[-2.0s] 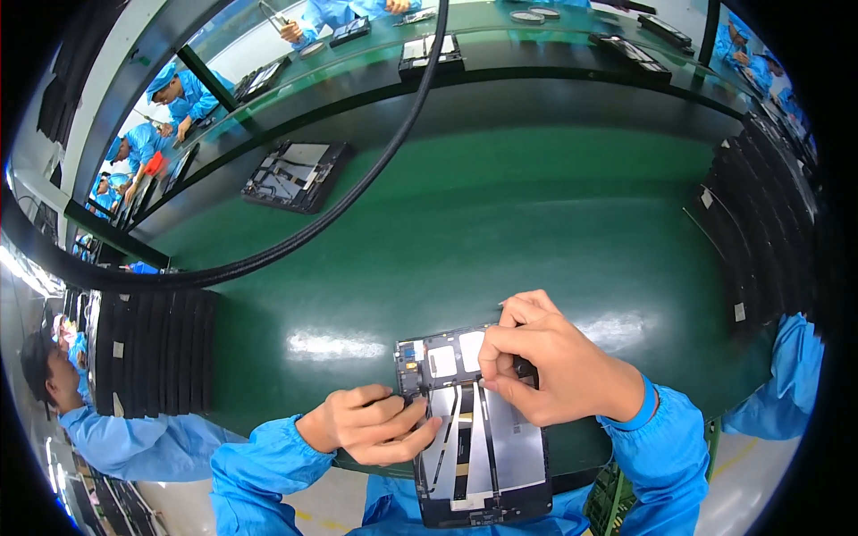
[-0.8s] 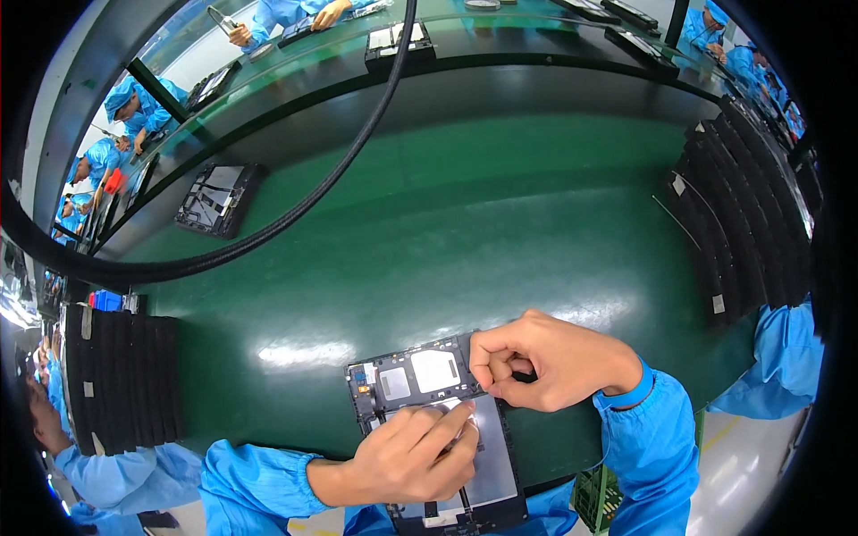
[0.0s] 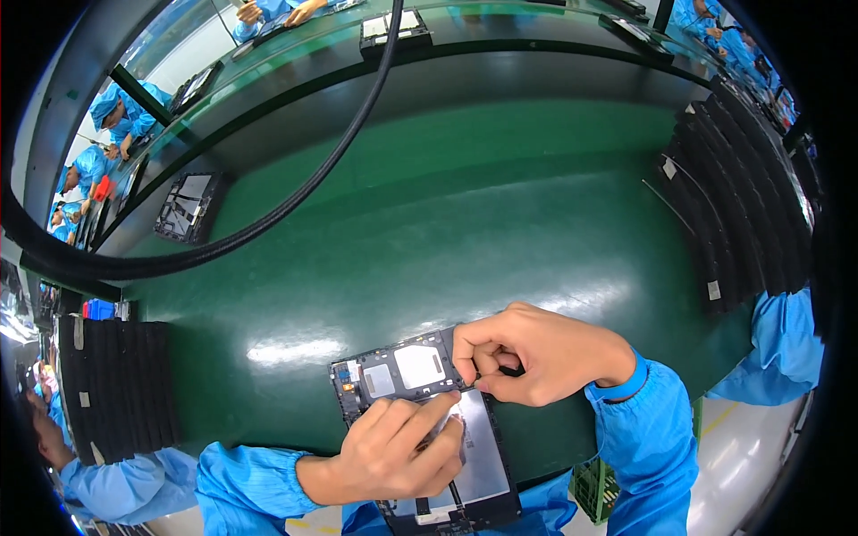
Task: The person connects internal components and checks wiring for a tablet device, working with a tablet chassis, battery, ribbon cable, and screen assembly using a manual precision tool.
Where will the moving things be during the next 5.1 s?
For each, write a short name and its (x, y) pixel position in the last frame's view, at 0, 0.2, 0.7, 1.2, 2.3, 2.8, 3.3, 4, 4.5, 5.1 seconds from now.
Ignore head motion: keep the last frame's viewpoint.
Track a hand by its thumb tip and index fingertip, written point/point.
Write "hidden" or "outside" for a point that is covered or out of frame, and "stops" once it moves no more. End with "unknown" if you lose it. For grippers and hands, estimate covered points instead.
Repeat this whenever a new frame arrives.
open black tablet chassis: (426, 431) (431, 430) (450, 423) (454, 420) (460, 409) (468, 405) (482, 403) (506, 390) (511, 382) (508, 378)
left hand: (448, 442)/(451, 422) (455, 441)/(452, 426) (481, 441)/(477, 419) (478, 436)/(487, 402) (478, 424)/(488, 395) (488, 411)/(491, 394) (487, 398)/(505, 368) (447, 463)/(441, 457) (455, 467)/(455, 460) (456, 472)/(461, 459)
right hand: (491, 385)/(478, 381) (489, 382)/(474, 375) (493, 357)/(481, 341) (464, 357)/(462, 350) (511, 369)/(453, 313) (515, 365)/(461, 310) (523, 352)/(475, 302) (481, 429)/(467, 422) (502, 423)/(495, 410) (484, 388)/(480, 387)

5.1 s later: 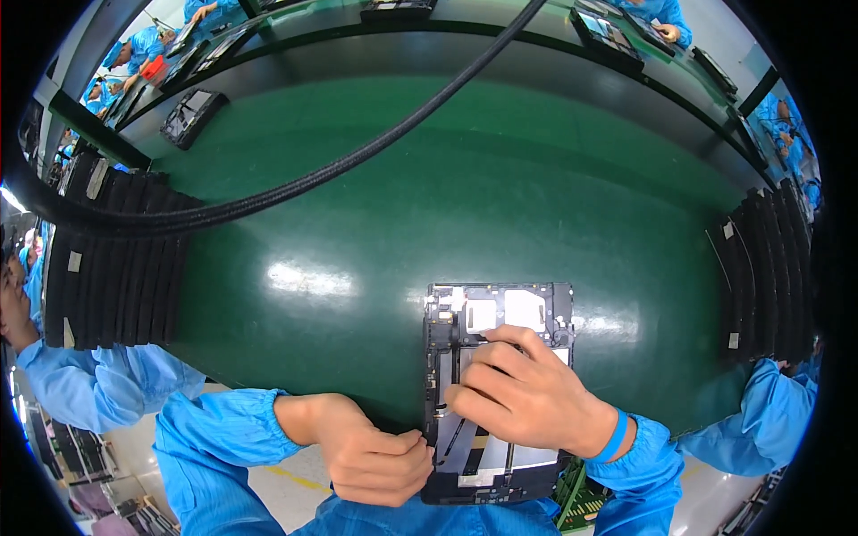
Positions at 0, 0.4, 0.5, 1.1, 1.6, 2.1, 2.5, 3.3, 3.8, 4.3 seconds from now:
left hand: (409, 473)/(419, 461) (410, 461)/(418, 447) (408, 448)/(417, 434) (404, 436)/(416, 419) (404, 428)/(402, 414) (394, 415)/(389, 404) (388, 408)/(388, 397) (391, 360)/(389, 356) (396, 364)/(399, 357) (416, 459)/(436, 460)
right hand: (468, 397)/(465, 396) (461, 390)/(447, 394) (459, 388)/(450, 388) (466, 391)/(442, 382) (460, 380)/(437, 371) (450, 355)/(430, 346) (444, 352)/(427, 346) (447, 335)/(428, 319) (454, 338)/(435, 313) (461, 323)/(441, 291)

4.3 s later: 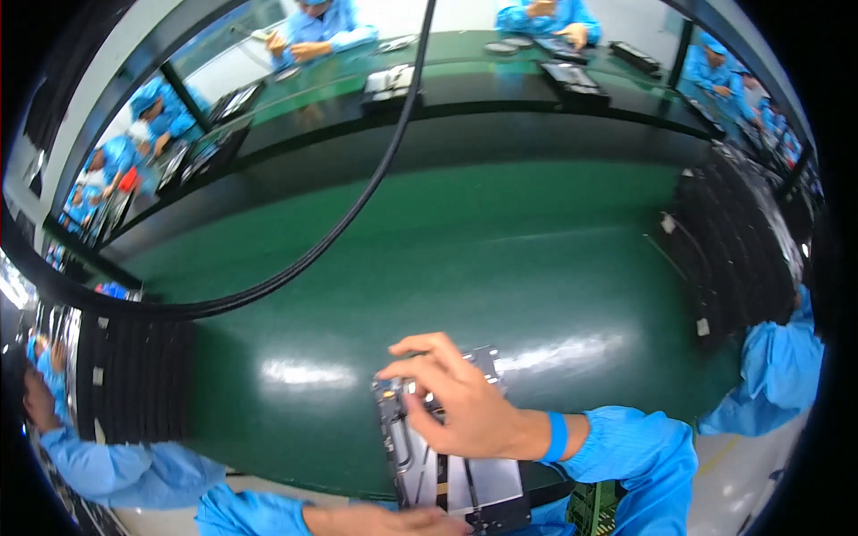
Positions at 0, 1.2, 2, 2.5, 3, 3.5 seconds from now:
open black tablet chassis: (450, 449) (396, 164) (355, 176) stops
open black tablet chassis: hidden (746, 200) (534, 373) (461, 447) (478, 441) (507, 424)
left hand: (416, 520)/(434, 518) (407, 249)/(418, 228) (432, 356)/(422, 298) (405, 388)/(415, 334) (419, 431)/(446, 359) (450, 424)/(484, 351)
right hand: (418, 398)/(391, 375) (752, 254)/(765, 194) (531, 461)/(579, 359) (460, 374)/(429, 346) (470, 398)/(480, 398) (496, 391)/(515, 392)

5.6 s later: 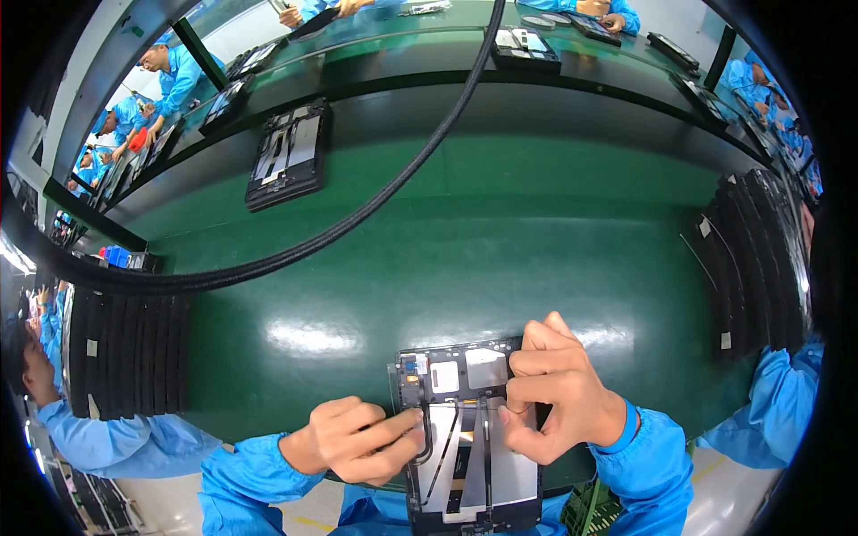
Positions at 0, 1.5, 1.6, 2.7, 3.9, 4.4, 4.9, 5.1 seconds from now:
open black tablet chassis: (471, 434) (490, 427) (490, 428) (490, 427) (486, 426) (483, 429) (477, 428) (476, 429)
left hand: (413, 438)/(422, 427) (521, 451)/(514, 415) (520, 449)/(514, 416) (496, 422)/(513, 403) (492, 427)/(502, 409) (418, 348)/(429, 341) (392, 380)/(406, 322) (393, 392)/(411, 328)
right hand: (515, 411)/(536, 415) (527, 363)/(546, 364) (521, 360)/(537, 360) (491, 374)/(497, 363) (537, 385)/(482, 332) (528, 371)/(494, 318) (517, 365)/(488, 314) (516, 367)/(487, 313)

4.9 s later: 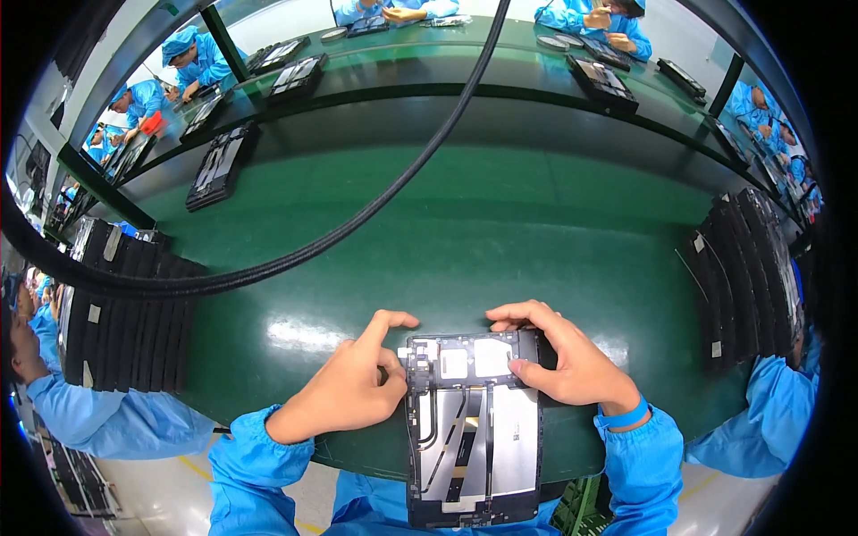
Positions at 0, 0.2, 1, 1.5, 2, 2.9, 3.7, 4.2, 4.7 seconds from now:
open black tablet chassis: (473, 429) (472, 430) (440, 422) (466, 416) (464, 416) (471, 416) stops
left hand: (391, 377)/(409, 320) (391, 388)/(414, 327) (420, 437)/(410, 438) (399, 498)/(417, 507) (399, 475)/(407, 475) (402, 462)/(408, 452) (398, 456)/(404, 446) (397, 442)/(405, 432) (399, 414)/(408, 402)
right hand: (516, 368)/(490, 317) (514, 370)/(489, 316) (437, 465)/(434, 461) (470, 450)/(437, 447) (441, 448)/(425, 437) (439, 441)/(422, 428) (413, 413)/(420, 409) (411, 405)/(419, 403) (421, 385)/(427, 375)

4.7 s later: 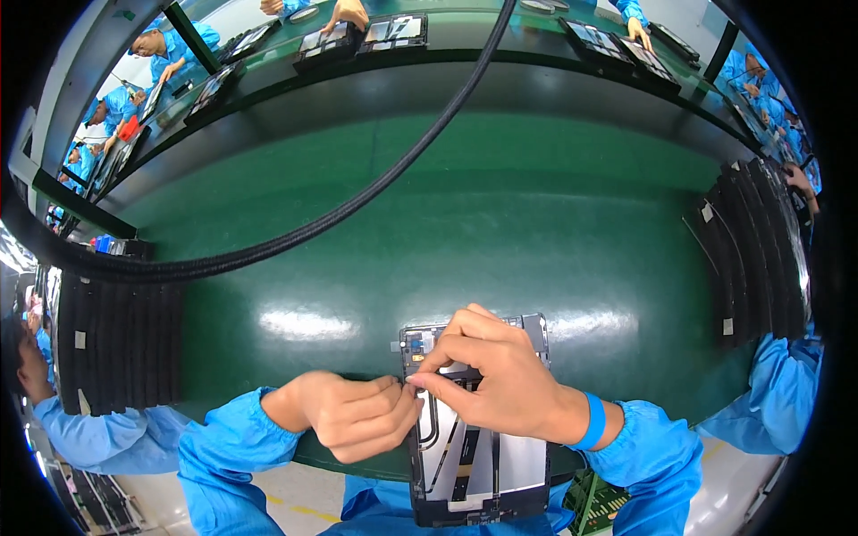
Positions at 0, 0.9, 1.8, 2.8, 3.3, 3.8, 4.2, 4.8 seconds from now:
open black tablet chassis: (477, 421) (458, 419) (491, 435) (363, 133) (350, 130) (316, 134) stops
open black tablet chassis: hidden hidden hidden (773, 216) (777, 187) (494, 365) (464, 408) (465, 412)
left hand: (397, 412)/(407, 399) (396, 417)/(404, 397) (401, 428)/(410, 419) (368, 236)/(378, 188) (366, 245)/(368, 186) (423, 314)/(430, 259) (400, 291)/(424, 266) (396, 389)/(439, 305)
right hand: (418, 381)/(425, 370) (439, 377)/(458, 376) (468, 331)/(491, 251) (764, 244)/(782, 194) (754, 276)/(800, 196) (486, 443)/(539, 353) (497, 346)/(495, 288) (460, 342)/(463, 327)

